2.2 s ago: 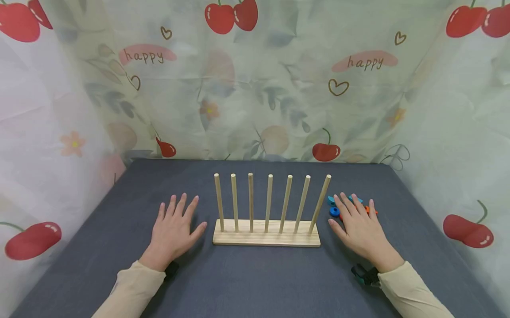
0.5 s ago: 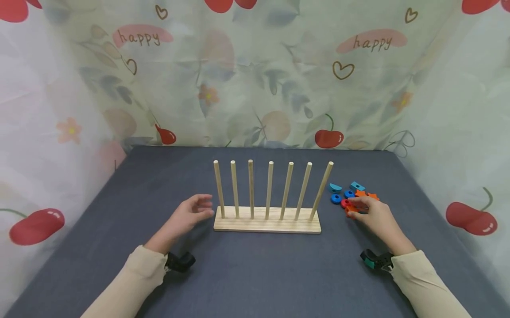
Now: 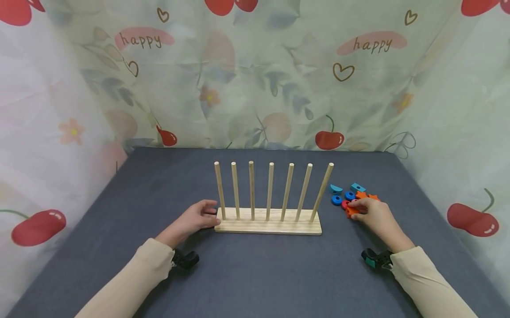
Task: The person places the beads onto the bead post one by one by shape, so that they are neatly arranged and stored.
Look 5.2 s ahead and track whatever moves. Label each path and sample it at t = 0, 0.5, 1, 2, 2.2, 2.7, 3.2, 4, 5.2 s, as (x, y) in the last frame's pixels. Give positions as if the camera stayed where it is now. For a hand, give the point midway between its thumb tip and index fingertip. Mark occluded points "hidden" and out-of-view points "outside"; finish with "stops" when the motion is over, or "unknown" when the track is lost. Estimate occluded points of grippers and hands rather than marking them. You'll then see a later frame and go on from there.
orange star bead: (351, 212) (351, 212) (351, 212) (349, 202) (348, 193) (345, 175) (307, 152) (262, 145) (251, 158)
right hand: (345, 209) (345, 210) (345, 210) (345, 200) (343, 191) (339, 174) (305, 152) (262, 143) (252, 158)

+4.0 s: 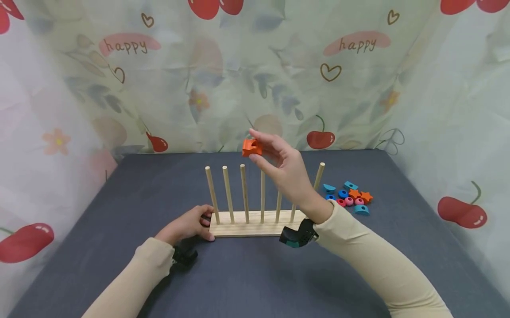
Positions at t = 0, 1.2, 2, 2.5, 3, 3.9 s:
orange star bead: (252, 148) (241, 161) (244, 184) (245, 202) (247, 215) (247, 219)
right hand: (252, 145) (243, 161) (245, 181) (246, 199) (246, 211) (247, 213)

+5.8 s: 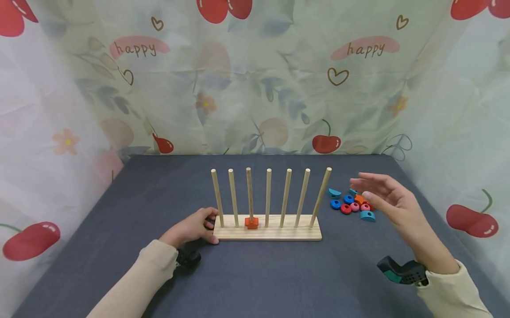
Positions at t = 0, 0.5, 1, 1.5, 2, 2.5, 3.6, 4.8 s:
orange star bead: (371, 207) (371, 207) (371, 207) (372, 203) (375, 197) (364, 176) (334, 171) (277, 163)
right hand: (356, 184) (373, 180) (366, 194) (365, 200) (368, 192) (355, 174) (329, 169) (276, 164)

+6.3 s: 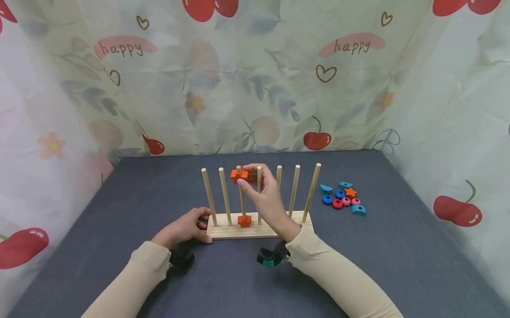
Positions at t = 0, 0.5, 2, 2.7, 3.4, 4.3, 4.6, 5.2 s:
orange star bead: (239, 175) (242, 194) (244, 214) stops
right hand: (241, 174) (243, 192) (249, 211) (269, 230) (326, 199) (355, 182) (349, 187) (344, 189)

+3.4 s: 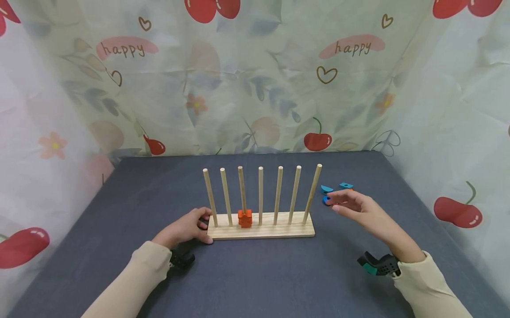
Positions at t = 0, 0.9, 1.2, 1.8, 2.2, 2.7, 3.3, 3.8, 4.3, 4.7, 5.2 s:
orange star bead: (351, 193) (351, 193) (351, 193) (350, 192) (351, 192) (352, 183) (348, 166) (344, 158) (332, 158) (325, 158) (290, 166)
right hand: (327, 199) (356, 182) (349, 188) (345, 190) (346, 189) (350, 179) (345, 163) (342, 158) (331, 157) (321, 156) (290, 165)

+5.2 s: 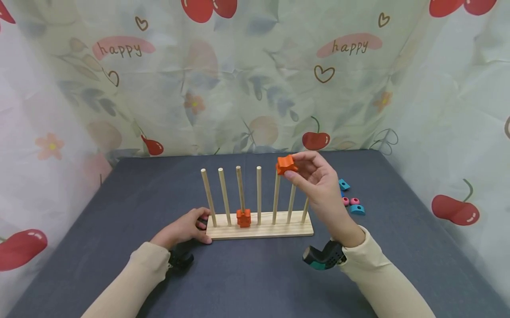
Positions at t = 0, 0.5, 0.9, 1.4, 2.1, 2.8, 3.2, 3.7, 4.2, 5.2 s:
orange star bead: (287, 165) (257, 163) (253, 159) (239, 163) (238, 174) (241, 201) (242, 207) stops
right hand: (288, 165) (260, 162) (255, 160) (240, 163) (243, 168) (242, 196) (243, 205) (245, 212) (256, 223) (304, 226)

